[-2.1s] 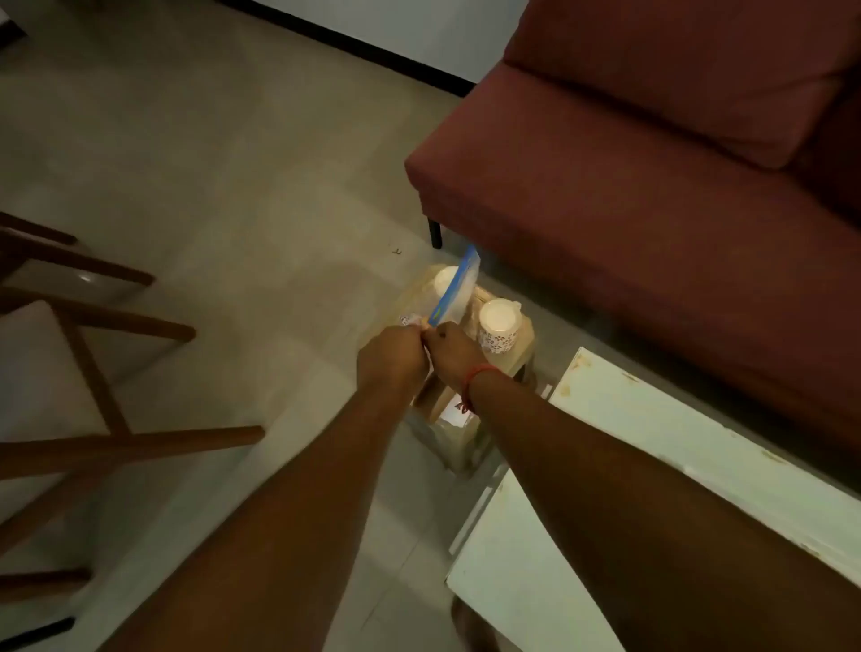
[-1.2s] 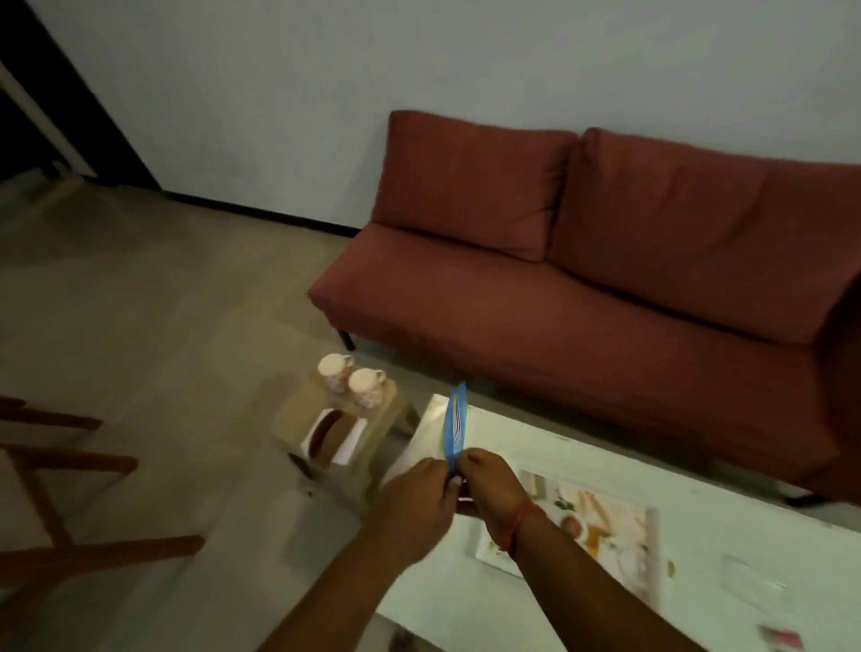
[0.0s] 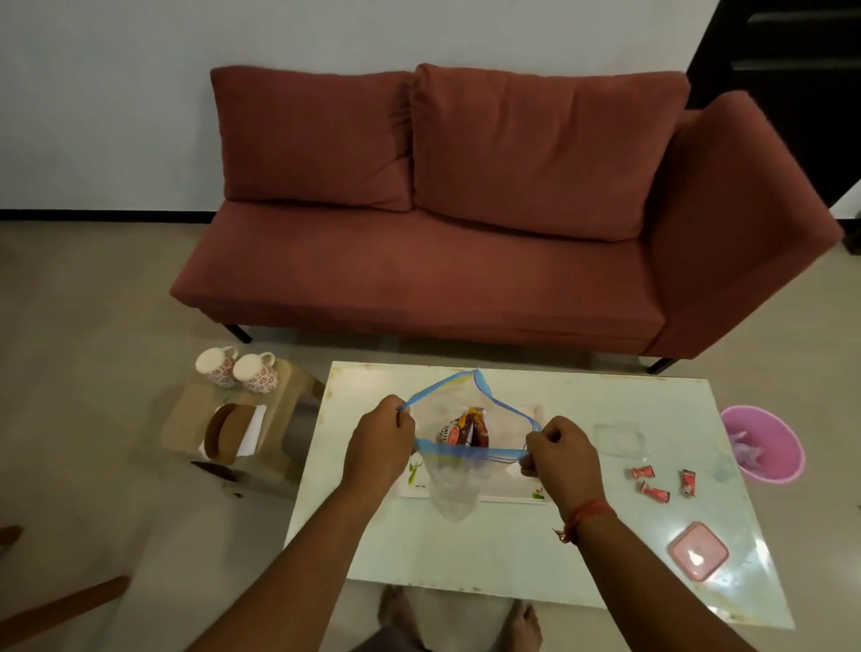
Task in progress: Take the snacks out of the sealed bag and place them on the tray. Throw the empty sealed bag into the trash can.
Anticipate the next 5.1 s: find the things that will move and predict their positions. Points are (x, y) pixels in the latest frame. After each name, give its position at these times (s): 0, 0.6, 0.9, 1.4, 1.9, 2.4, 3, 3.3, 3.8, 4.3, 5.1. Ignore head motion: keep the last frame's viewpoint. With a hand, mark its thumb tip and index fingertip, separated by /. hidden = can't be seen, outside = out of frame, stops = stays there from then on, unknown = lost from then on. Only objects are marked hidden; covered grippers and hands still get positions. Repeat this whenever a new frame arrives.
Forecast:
clear zip bag with blue seal: (465, 441) (454, 459) (463, 475) (495, 475) (424, 456) (406, 467) (419, 467) (447, 485) (620, 459) (748, 475) (733, 478)
red and yellow snack packet: (457, 430) (432, 450) (436, 451) (443, 453) (450, 455) (506, 458) (490, 452) stops
salted peanuts packet: (476, 430) (433, 467) (441, 471) (456, 479) (471, 487) (515, 482) stops
left hand: (405, 407)/(406, 417) (426, 399)/(429, 395) (449, 411)/(454, 406) (462, 416)/(472, 419) (402, 420)/(398, 420) (364, 445)/(372, 452) (383, 434)/(395, 439) (447, 417)/(459, 430) (554, 395)/(566, 416) (659, 441)/(673, 439) (653, 418)/(665, 410)
right hand: (535, 443)/(543, 451) (450, 461)/(435, 444) (448, 483)/(441, 447) (457, 443)/(457, 449) (464, 456)/(452, 437) (515, 453)/(514, 457) (522, 457)/(543, 451) (508, 489)/(500, 434) (695, 459)/(695, 460) (837, 496)/(826, 471) outside/(846, 449)

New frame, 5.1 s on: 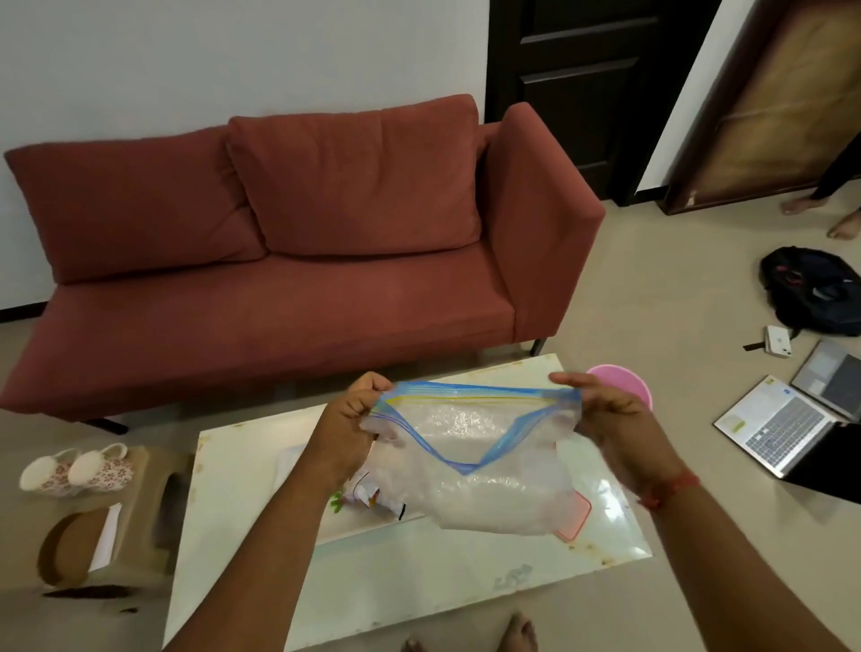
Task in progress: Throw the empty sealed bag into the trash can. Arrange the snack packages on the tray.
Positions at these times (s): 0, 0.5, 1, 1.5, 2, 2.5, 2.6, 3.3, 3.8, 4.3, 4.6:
clear zip bag with blue seal: (478, 454) (440, 472) (464, 460) (584, 412) (632, 374) (608, 394) (609, 390) (588, 399) (588, 399) hidden hidden
red and yellow snack packet: (361, 487) (361, 487) (361, 487) (361, 487) (361, 487) (361, 487) (361, 487) (361, 487) (361, 487) (362, 475) (354, 468)
left hand: (398, 422)/(398, 412) (371, 414)/(391, 427) (409, 406)/(406, 384) (528, 392)/(511, 370) (617, 429)/(617, 410) (601, 452)/(599, 437) (594, 452)/(593, 436) (342, 532)/(316, 500) (345, 532)/(324, 497) (361, 504)/(352, 470) (366, 485)/(345, 460)
right hand: (576, 413)/(560, 401) (452, 449)/(465, 442) (516, 463)/(512, 452) (653, 419)/(627, 400) (645, 388)/(639, 383) (613, 414)/(611, 390) (618, 406)/(623, 384) (430, 476)/(442, 447) (393, 503)/(404, 481) (384, 473)/(374, 466) (366, 458)/(353, 457)

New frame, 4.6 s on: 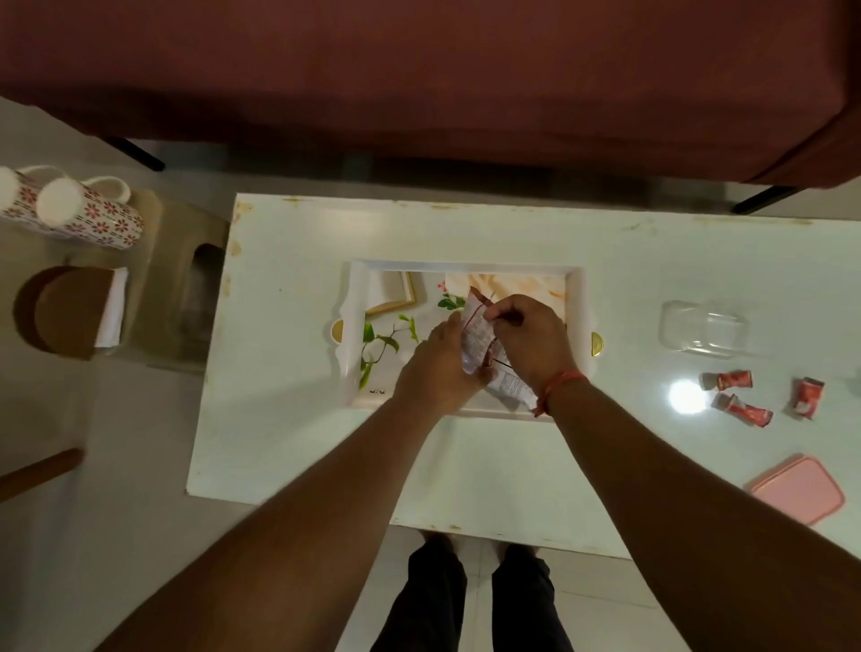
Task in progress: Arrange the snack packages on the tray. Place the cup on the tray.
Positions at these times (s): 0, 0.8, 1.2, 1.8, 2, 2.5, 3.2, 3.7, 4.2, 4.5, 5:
red and yellow snack packet: (478, 331) (471, 303) (545, 299) (577, 302) stops
salted peanuts packet: (511, 386) (511, 386) (511, 386) (521, 387) (523, 385) (529, 382) (541, 385) (572, 371) (569, 371) (580, 375) (580, 375)
left hand: (495, 366)/(462, 310) (455, 311)/(444, 295) (511, 286)/(503, 236) (501, 384)/(481, 347) (511, 388)/(486, 361) (510, 365)/(511, 368) (512, 391)/(516, 387) (514, 416)/(505, 398) (479, 416)/(476, 401) (375, 418)/(368, 396) (71, 359)/(84, 349)
right hand: (507, 325)/(486, 317) (510, 331)/(491, 297) (556, 274)/(557, 265) (618, 288)/(641, 265) (616, 325)/(624, 309) (539, 389)/(542, 368) (562, 383)/(561, 377) (579, 371)/(593, 371) (608, 369)/(634, 376) (516, 391)/(536, 401) (190, 347)/(225, 344)

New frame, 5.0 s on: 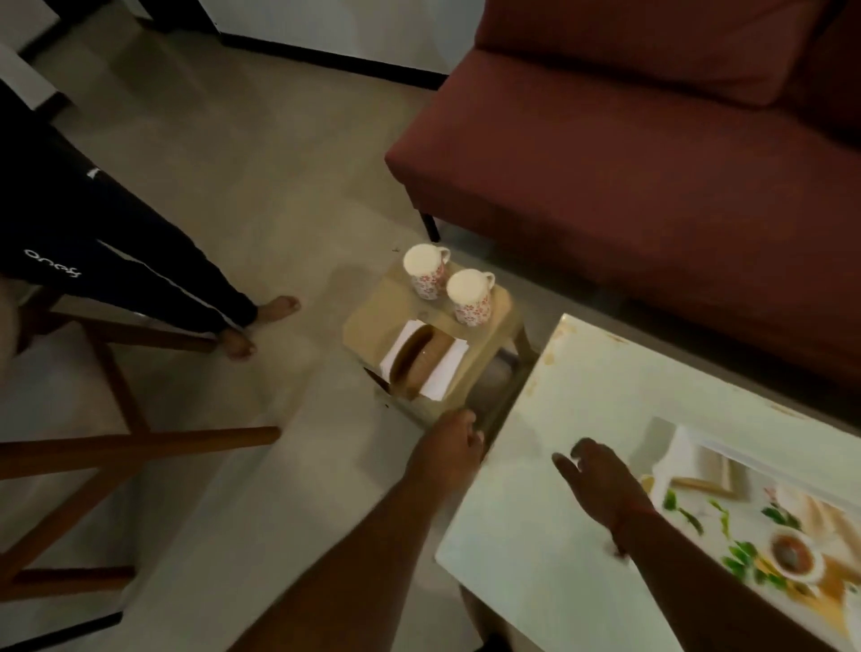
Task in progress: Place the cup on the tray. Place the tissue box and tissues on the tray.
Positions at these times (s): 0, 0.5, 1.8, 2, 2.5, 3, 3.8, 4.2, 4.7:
white mug with red flowers: (426, 270) (428, 266) (841, 489) outside outside outside (854, 532) stops
white mug with red flowers: (471, 296) (466, 296) (795, 567) (801, 590) (786, 582) (782, 583) (816, 607) stops
left hand: (478, 431)/(473, 420) (440, 283)/(432, 244) (809, 509)/outside (846, 563)/outside (834, 560)/outside (825, 559)/outside (573, 412)/(572, 369) (399, 327)/(399, 328) (412, 310)/(435, 330)
right hand: (554, 458)/(571, 464) (452, 310)/(463, 269) (795, 582)/outside (818, 612)/outside (811, 597)/outside (805, 595)/outside (648, 492)/(669, 494) (445, 382)/(455, 374) (431, 358)/(432, 337)

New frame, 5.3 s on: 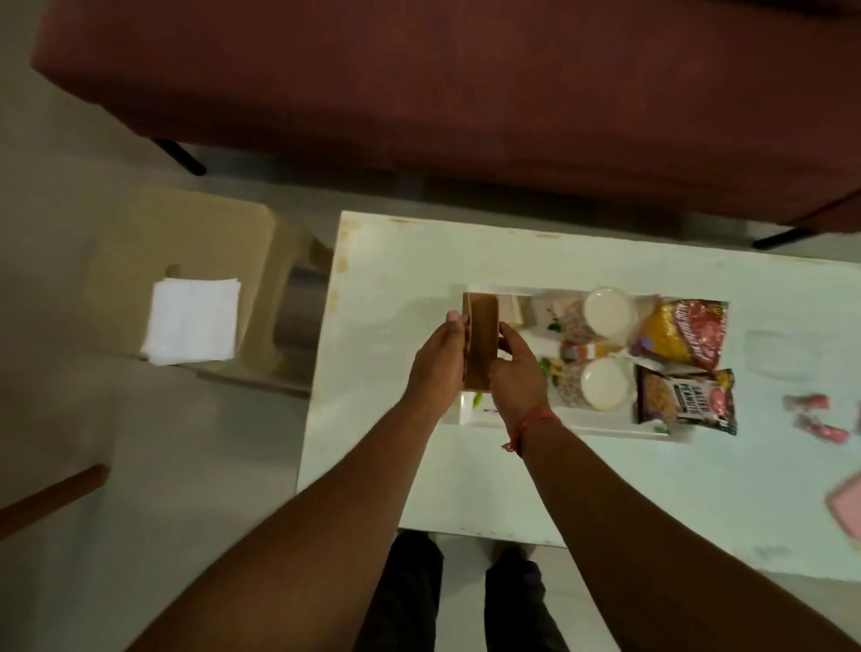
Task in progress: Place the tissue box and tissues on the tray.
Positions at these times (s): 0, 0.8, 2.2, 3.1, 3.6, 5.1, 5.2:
brown wooden tissue holder: (480, 341) (506, 355) stops
stack of white tissues: (192, 320) (192, 320) (197, 325) (402, 364) (474, 348) (510, 363) (509, 364)
left hand: (455, 307)/(482, 320) (490, 319)/(506, 330) (176, 366)/(178, 361) (371, 359)/(376, 380) (467, 359)/(484, 361) (510, 321)/(511, 325) (505, 321)/(509, 323)
right hand: (486, 355)/(482, 319) (522, 373)/(515, 336) (219, 337)/(229, 344) (428, 362)/(422, 354) (482, 394)/(476, 359) (512, 389)/(521, 383) (512, 394)/(522, 387)

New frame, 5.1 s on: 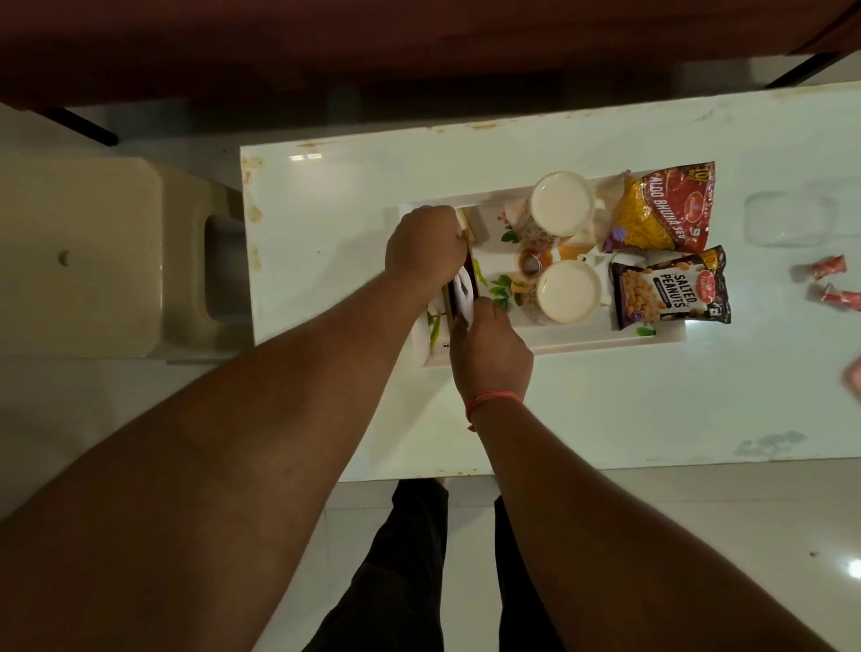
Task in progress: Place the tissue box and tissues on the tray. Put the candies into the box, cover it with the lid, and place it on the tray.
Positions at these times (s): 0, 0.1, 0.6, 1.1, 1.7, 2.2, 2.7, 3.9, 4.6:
stack of white tissues: (463, 289) (462, 290) (458, 284) (465, 286) (445, 276) stops
red wrapped candy: (827, 266) (827, 266) (827, 266) (827, 266) (827, 266) (827, 266) (827, 266) (810, 279) (823, 208)
red wrapped candy: (841, 297) (841, 297) (841, 297) (841, 297) (841, 297) (841, 297) (841, 297) outside (852, 219)
left hand: (449, 239)/(453, 244) (443, 240)/(452, 242) (441, 238)/(450, 230) (458, 220)/(439, 196) (615, 322)/(602, 244) outside (821, 308)/(859, 278) (832, 283)/(822, 280) (854, 188)/(836, 176)
right hand: (463, 318)/(475, 309) (464, 324)/(477, 313) (454, 334)/(461, 330) (454, 347)/(484, 327) (644, 360)/(676, 332) outside outside outside outside

